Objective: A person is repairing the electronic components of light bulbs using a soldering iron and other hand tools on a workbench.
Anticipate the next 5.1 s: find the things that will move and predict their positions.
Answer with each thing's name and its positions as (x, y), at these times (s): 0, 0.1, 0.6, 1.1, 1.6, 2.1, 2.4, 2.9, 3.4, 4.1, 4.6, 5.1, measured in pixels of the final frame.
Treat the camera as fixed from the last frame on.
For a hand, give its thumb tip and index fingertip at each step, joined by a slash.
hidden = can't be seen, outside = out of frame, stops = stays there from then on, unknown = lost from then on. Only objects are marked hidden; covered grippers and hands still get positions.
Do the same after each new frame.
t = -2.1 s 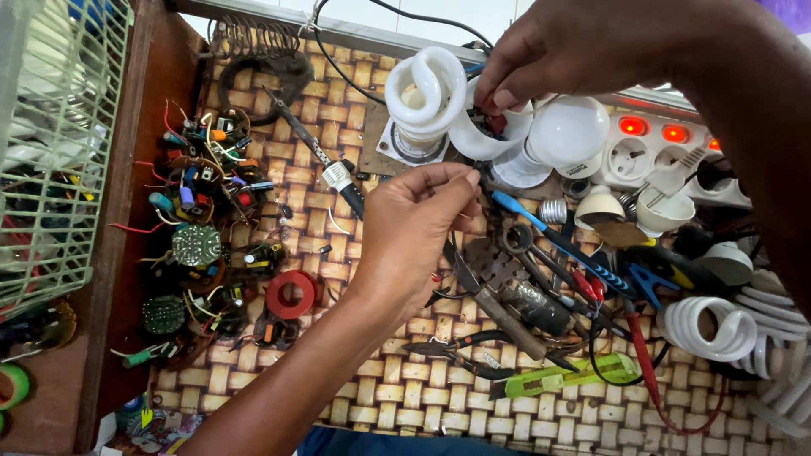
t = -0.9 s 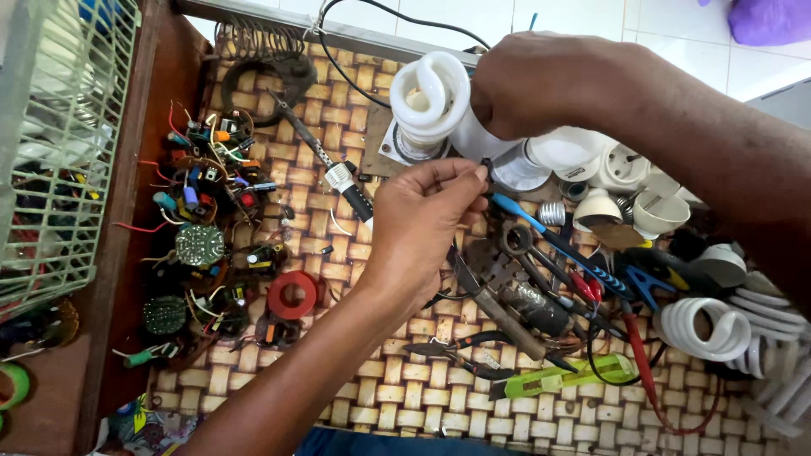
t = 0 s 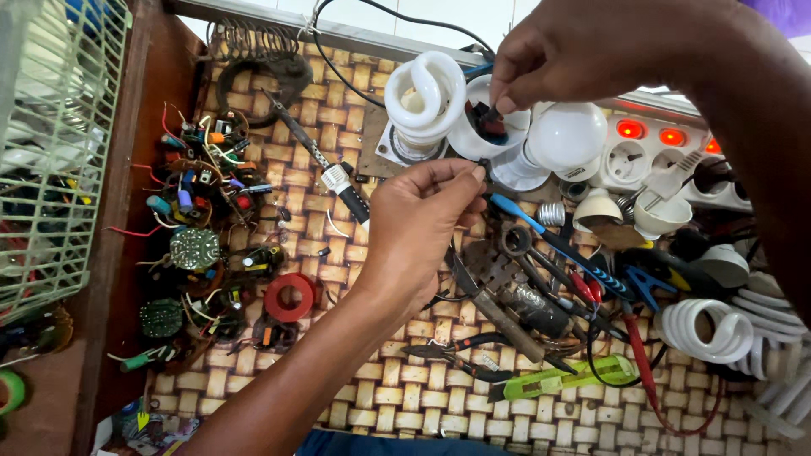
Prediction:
small black electronic component: (484, 166) (483, 168) hidden hidden hidden hidden hidden (408, 379) (405, 377) (412, 394) (415, 397) (421, 400)
black-handled pliers: (456, 352) (456, 352) (456, 352) (456, 352) (456, 352) (456, 352) (456, 352) (444, 354) (455, 357) (460, 384) (459, 387) (458, 392)
left hand: (479, 174)/(480, 171) (478, 175)/(478, 174) (424, 270)/(430, 258) (391, 328)/(389, 315) (383, 350)/(383, 331) (387, 385)/(389, 366) (399, 379)/(405, 365) (397, 382)/(401, 374) (399, 387)/(410, 361) (404, 402)/(410, 386) (409, 405)/(417, 385) (413, 409)/(418, 392)
right hand: (506, 103)/(508, 117) (504, 104)/(513, 117) (485, 219)/(474, 228) (419, 323)/(421, 324) (417, 326)/(418, 323) (420, 342)/(418, 336) (416, 364)/(417, 360) (452, 380)/(453, 355) (464, 363)/(473, 362) (455, 398)/(475, 393) (453, 403)/(469, 397) (448, 406)/(476, 404)

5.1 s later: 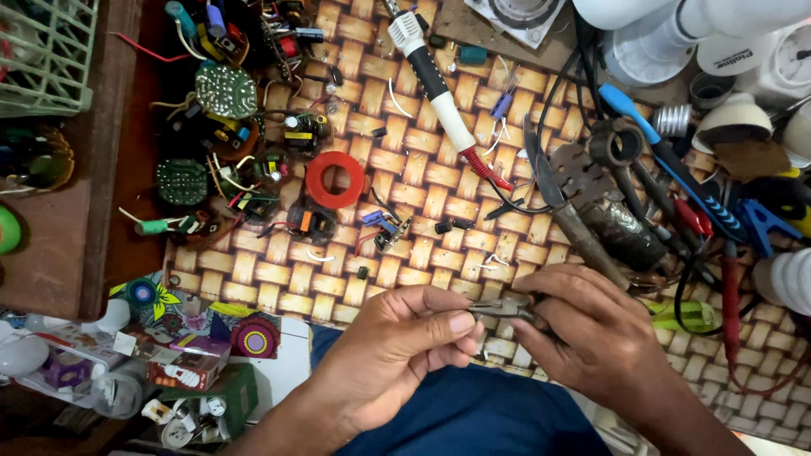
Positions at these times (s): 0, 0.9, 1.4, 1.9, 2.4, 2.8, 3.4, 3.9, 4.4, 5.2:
small black electronic component: (473, 314) (482, 314) (474, 305) (476, 308) (476, 307) (478, 312) (472, 310) (466, 306) (457, 295) (463, 305)
black-handled pliers: (520, 310) (524, 312) (526, 303) (538, 305) (523, 313) (528, 326) (534, 309) (520, 315) (517, 305) (515, 310)
left hand: (464, 321)/(469, 306) (475, 325)/(479, 316) (465, 312)/(465, 303) (469, 319)/(463, 310) (472, 320)/(467, 309) (474, 326)/(469, 322) (477, 327)/(463, 322) (475, 314)/(474, 292) (466, 306)/(464, 278) (467, 317)/(472, 286)
right hand: (508, 323)/(540, 325) (522, 319)/(540, 323) (523, 311)/(530, 304) (526, 317)/(530, 318) (515, 325)/(525, 318) (516, 329)/(534, 330) (528, 307)/(514, 306) (507, 319)/(516, 318) (512, 314)/(513, 307) (506, 318)/(519, 314)

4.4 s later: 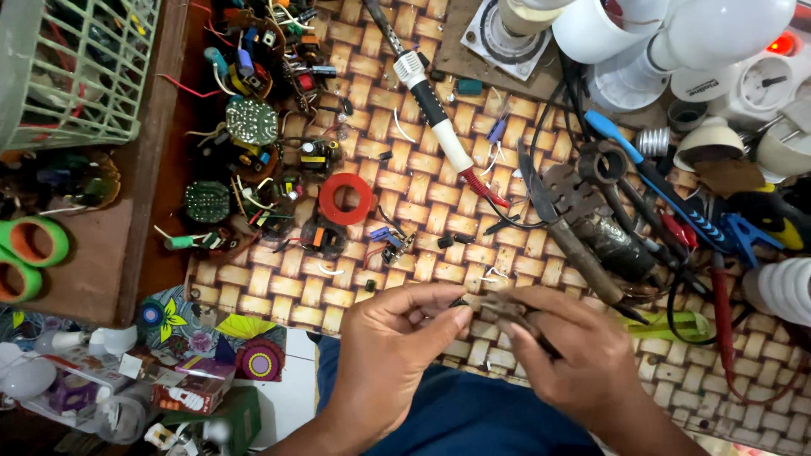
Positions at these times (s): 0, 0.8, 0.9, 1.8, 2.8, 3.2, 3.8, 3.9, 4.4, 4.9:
small black electronic component: (459, 303) (465, 313) (465, 315) (466, 329) (479, 301) (484, 290) hidden hidden hidden hidden
black-handled pliers: (514, 310) (513, 314) (513, 315) (519, 327) (514, 273) stops
wooden-handled knife: (560, 231) (560, 231) (560, 231) (560, 231) (560, 218) (595, 287) (513, 305) (513, 302) (505, 290) (495, 295)
left hand: (467, 313)/(465, 288) (469, 324)/(473, 295) (470, 323)/(475, 296) (467, 337)/(474, 321) (473, 296)/(471, 280) (487, 302)/(482, 275) (487, 315)/(496, 280) (494, 310)/(497, 283) (488, 305)/(488, 288) (482, 309)/(481, 286)
right hand: (511, 321)/(512, 315) (505, 324)/(517, 320) (506, 324)/(524, 325) (509, 335)/(532, 332) (579, 242)/(589, 231) (585, 295)/(597, 254) (523, 318)/(514, 265) (525, 313)/(515, 266) (517, 298)/(510, 249) (504, 302)/(492, 258)

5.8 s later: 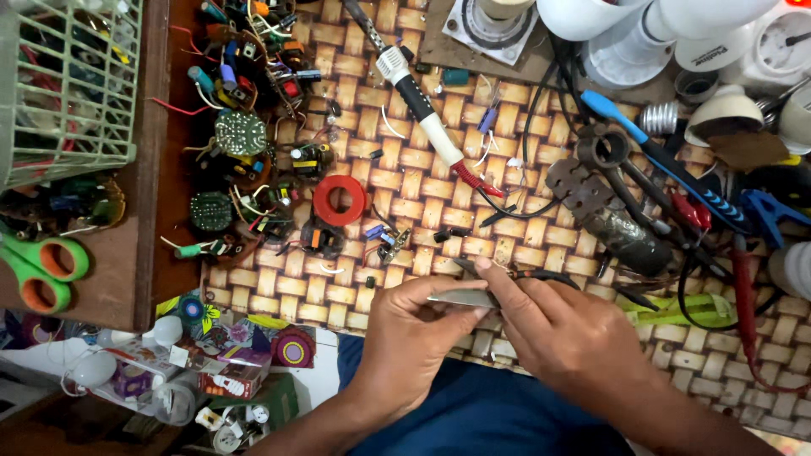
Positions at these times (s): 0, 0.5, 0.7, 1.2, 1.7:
left hand: (486, 311)/(485, 286) (472, 298)/(475, 272) (479, 304)/(477, 278) (484, 306)/(485, 279) (475, 303)/(476, 276)

